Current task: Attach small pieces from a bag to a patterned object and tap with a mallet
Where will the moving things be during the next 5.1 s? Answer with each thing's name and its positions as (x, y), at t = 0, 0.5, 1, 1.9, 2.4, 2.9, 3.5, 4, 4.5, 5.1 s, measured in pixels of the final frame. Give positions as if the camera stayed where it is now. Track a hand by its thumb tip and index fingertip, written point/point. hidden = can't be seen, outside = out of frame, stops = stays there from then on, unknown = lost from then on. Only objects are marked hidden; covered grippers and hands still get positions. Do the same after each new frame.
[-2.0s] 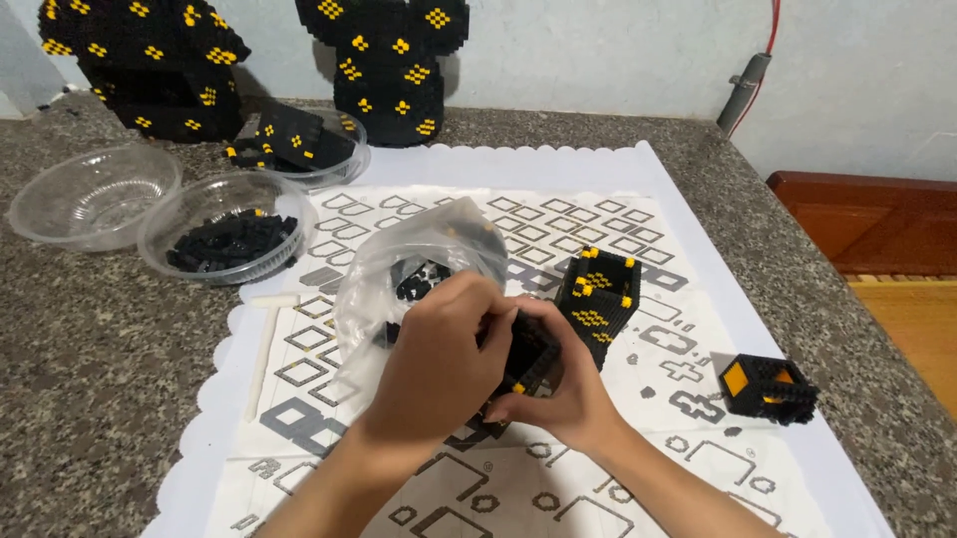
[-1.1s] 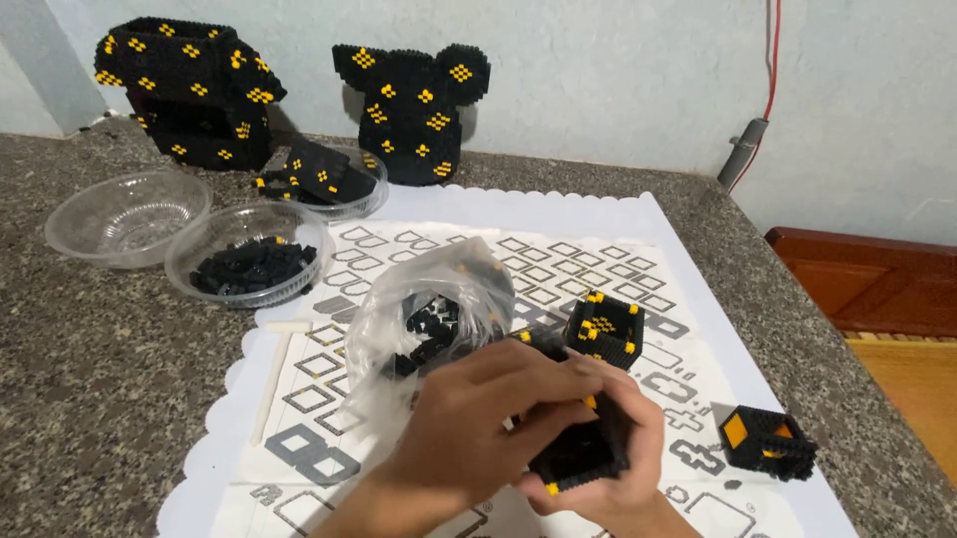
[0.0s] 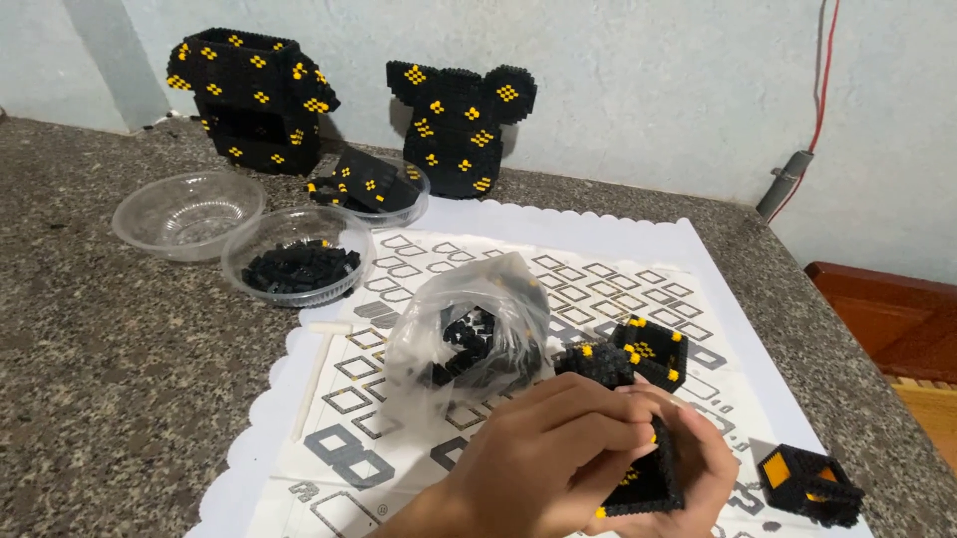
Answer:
black and yellow hollow brick leg: (634, 463) (630, 460) (627, 463) (633, 469) (633, 469) (628, 468) (620, 467) (604, 452) stops
left hand: (643, 436)/(637, 439) (635, 431)/(634, 437) (632, 425)/(643, 433) (635, 439)/(646, 438) (638, 444)/(641, 439) (634, 442)/(630, 437) (619, 438)/(625, 436) (594, 420)/(616, 417) (586, 424)/(615, 405) (576, 420)/(594, 414)
right hand: (646, 451)/(678, 415) (643, 445)/(673, 409) (562, 478)/(677, 400) (575, 475)/(674, 402) (586, 454)/(668, 403) (574, 455)/(664, 401) (566, 504)/(654, 403) (542, 488)/(633, 381) (551, 483)/(626, 368) (549, 482)/(606, 361)

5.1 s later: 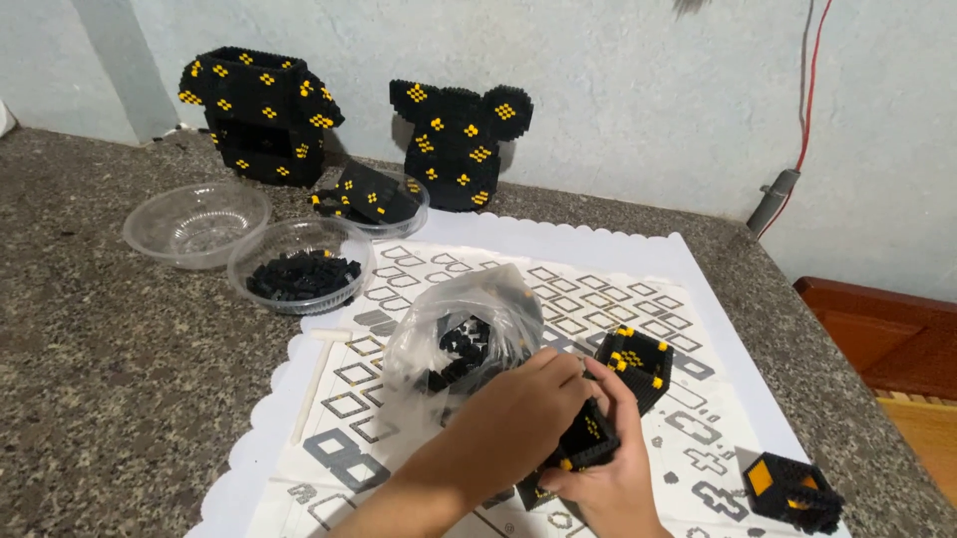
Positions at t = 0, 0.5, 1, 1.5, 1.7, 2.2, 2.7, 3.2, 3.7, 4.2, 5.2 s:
black and yellow hollow brick leg: (580, 444) (569, 444) (551, 451) (524, 448) (514, 460) (512, 470) (521, 471) (522, 475) (525, 477) (522, 482) (522, 485)
small white mallet: (318, 380) (318, 380) (318, 380) (306, 349) (304, 349) (512, 410) (568, 404) (567, 404) (562, 399) (569, 409) (570, 419)
left hand: (558, 418)/(575, 411) (567, 395)/(579, 400) (552, 381)/(585, 370) (337, 378)/(312, 368) (300, 387)/(304, 367) (489, 410)/(520, 382) (524, 414)/(559, 386) (520, 413)/(553, 383) (513, 409)/(545, 379) (516, 415)/(555, 386) (515, 413)/(554, 382)
right hand: (532, 475)/(588, 362) (543, 491)/(584, 360) (555, 475)/(577, 359) (513, 466)/(561, 375) (506, 476)/(558, 376) (566, 411)/(555, 382) (567, 408)/(556, 383) (563, 432)/(551, 381) (539, 492)/(554, 380) (530, 488)/(551, 380) (531, 488)/(547, 378)

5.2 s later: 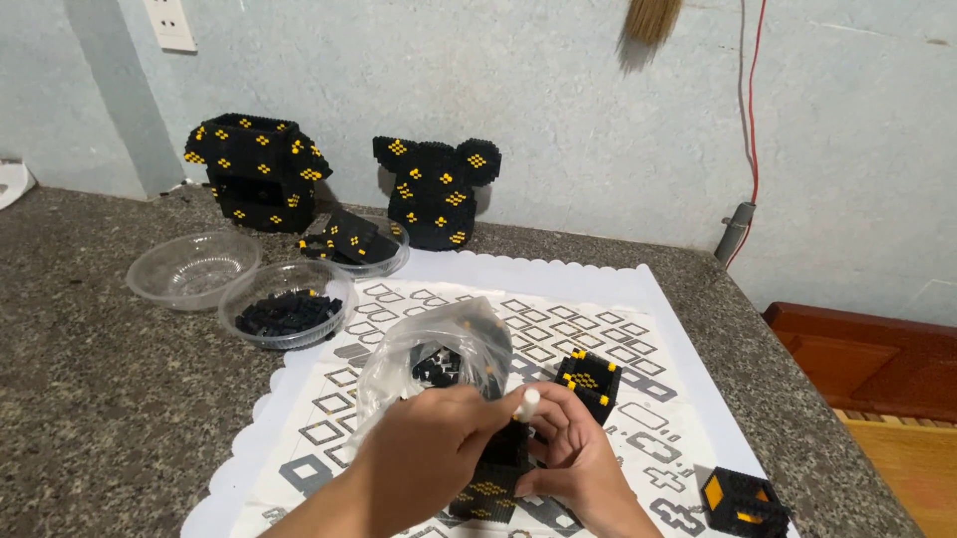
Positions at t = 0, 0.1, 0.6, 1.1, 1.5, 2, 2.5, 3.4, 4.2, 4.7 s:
black and yellow hollow brick leg: (493, 472) (492, 472) (493, 470) (494, 473) (493, 470) (492, 466) (485, 471) (490, 458) (482, 431) (486, 442)
small white mallet: (526, 405) (527, 390) (527, 395) (531, 413) (528, 397) (443, 368) (312, 406) stops
left hand: (491, 414)/(524, 385) (488, 419)/(523, 390) (491, 415)/(521, 391) (492, 422)/(530, 396) (488, 422)/(524, 405) (426, 376)/(451, 364) (475, 413)/(491, 389) (484, 414)/(480, 418) (498, 413)/(492, 405) (504, 418)/(501, 409)
right hand: (509, 488)/(523, 387) (511, 488)/(524, 390) (511, 487)/(528, 393) (513, 485)/(524, 393) (514, 488)/(524, 398) (514, 483)/(527, 391) (513, 489)/(523, 395) (545, 417)/(522, 399) (547, 432)/(544, 389) (520, 438)/(521, 403)

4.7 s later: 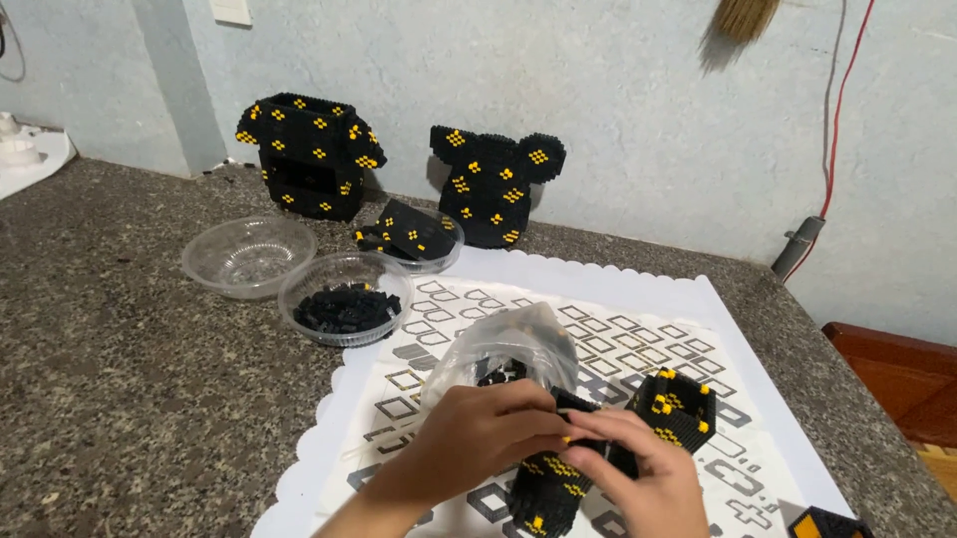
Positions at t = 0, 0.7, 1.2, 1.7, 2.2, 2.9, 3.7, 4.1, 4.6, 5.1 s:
black and yellow hollow brick leg: (556, 471) (558, 456) (560, 428) stops
tiny yellow brick: (568, 439) (608, 426) (580, 443) (573, 448) (569, 450) (568, 461) (567, 460) (568, 461) (569, 463) (574, 455)
left hand: (563, 439)/(560, 429) (566, 476)/(560, 382) (576, 458)/(569, 386) (562, 452)/(570, 386) (554, 453)/(570, 387) (562, 451)/(570, 394) (562, 449)/(571, 393) (547, 452)/(571, 395) (549, 450)/(571, 395) (557, 453)/(570, 393)
right hand: (568, 455)/(570, 419) (617, 427)/(607, 417) (589, 449)/(580, 443) (574, 462)/(573, 454) (573, 460)/(569, 453) (575, 458)/(593, 462) (595, 469)/(590, 479) (597, 468)/(586, 482) (601, 471)/(588, 481) (590, 461)/(588, 473)

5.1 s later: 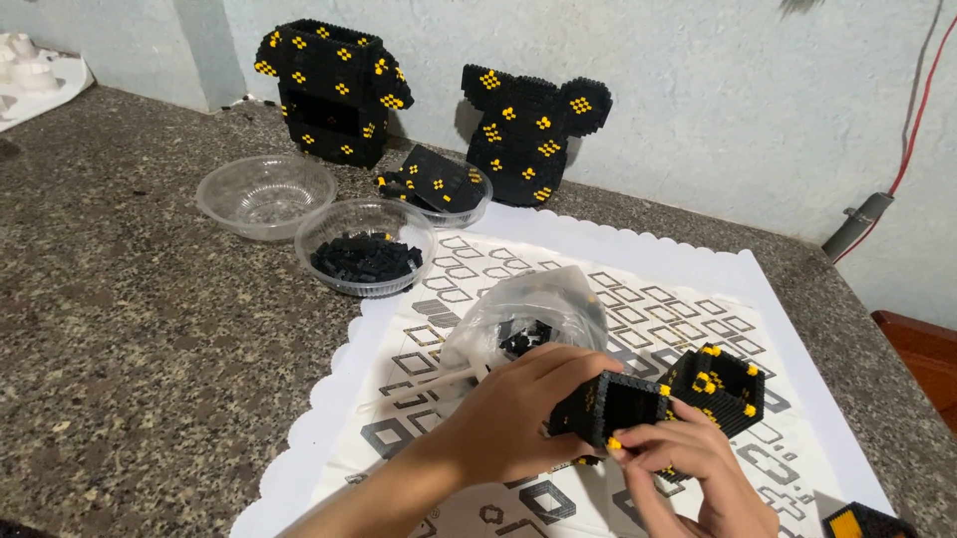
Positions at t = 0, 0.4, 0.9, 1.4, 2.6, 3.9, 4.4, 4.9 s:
left hand: (595, 439)/(615, 376) (588, 433)/(614, 374) (590, 433)/(612, 372) (580, 435)/(617, 376) (583, 435)/(616, 377) (575, 428)/(613, 371) (570, 429)/(611, 368) (581, 419)/(601, 358)
right hand: (632, 452)/(630, 465) (627, 446)/(631, 458) (615, 447)/(629, 467) (620, 452)/(636, 468) (641, 449)/(633, 492) (631, 454)/(627, 497) (640, 450)/(631, 492) (626, 429)/(615, 457)

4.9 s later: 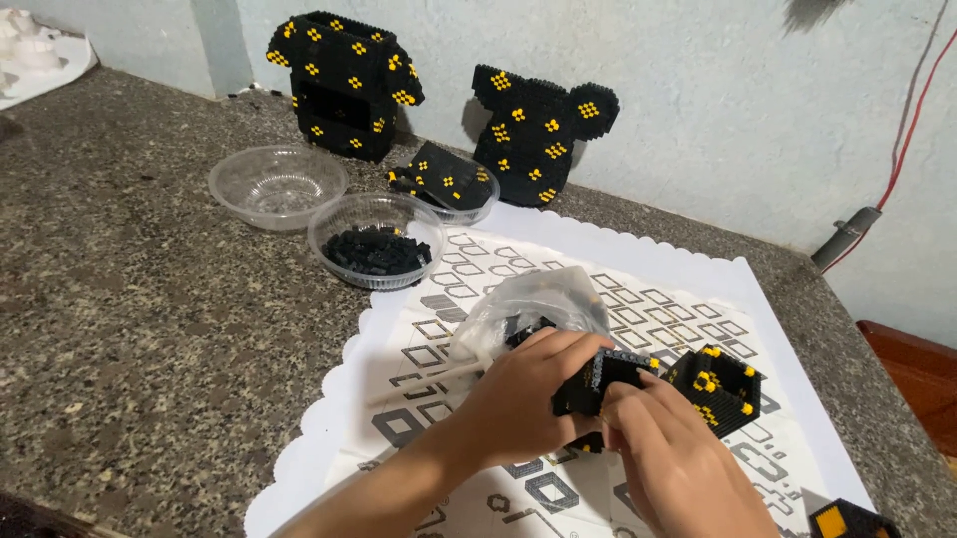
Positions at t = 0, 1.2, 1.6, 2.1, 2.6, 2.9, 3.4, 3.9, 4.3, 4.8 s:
black and yellow hollow brick leg: (601, 389) (592, 436) (602, 441) (609, 453) stops
tiny yellow brick: hidden hidden hidden hidden (623, 415) (627, 410) (625, 419) (624, 426) (625, 434) (625, 435)
left hand: (588, 409)/(608, 350) (624, 458)/(609, 409) (620, 440)/(614, 391) (615, 431)/(618, 407) (619, 429)/(632, 405) (623, 408)/(628, 401) (624, 413)/(630, 413) (614, 390)/(616, 384) (607, 395)/(619, 374) (611, 395)/(620, 384)
right hand: (633, 418)/(622, 444) (638, 424)/(633, 434) (629, 419)/(648, 428) (628, 417)/(660, 418) (647, 417)/(681, 419) (652, 407)/(699, 400) (648, 422)/(685, 410) (638, 439)/(688, 430) (639, 448)/(690, 438) (639, 449)/(692, 443)

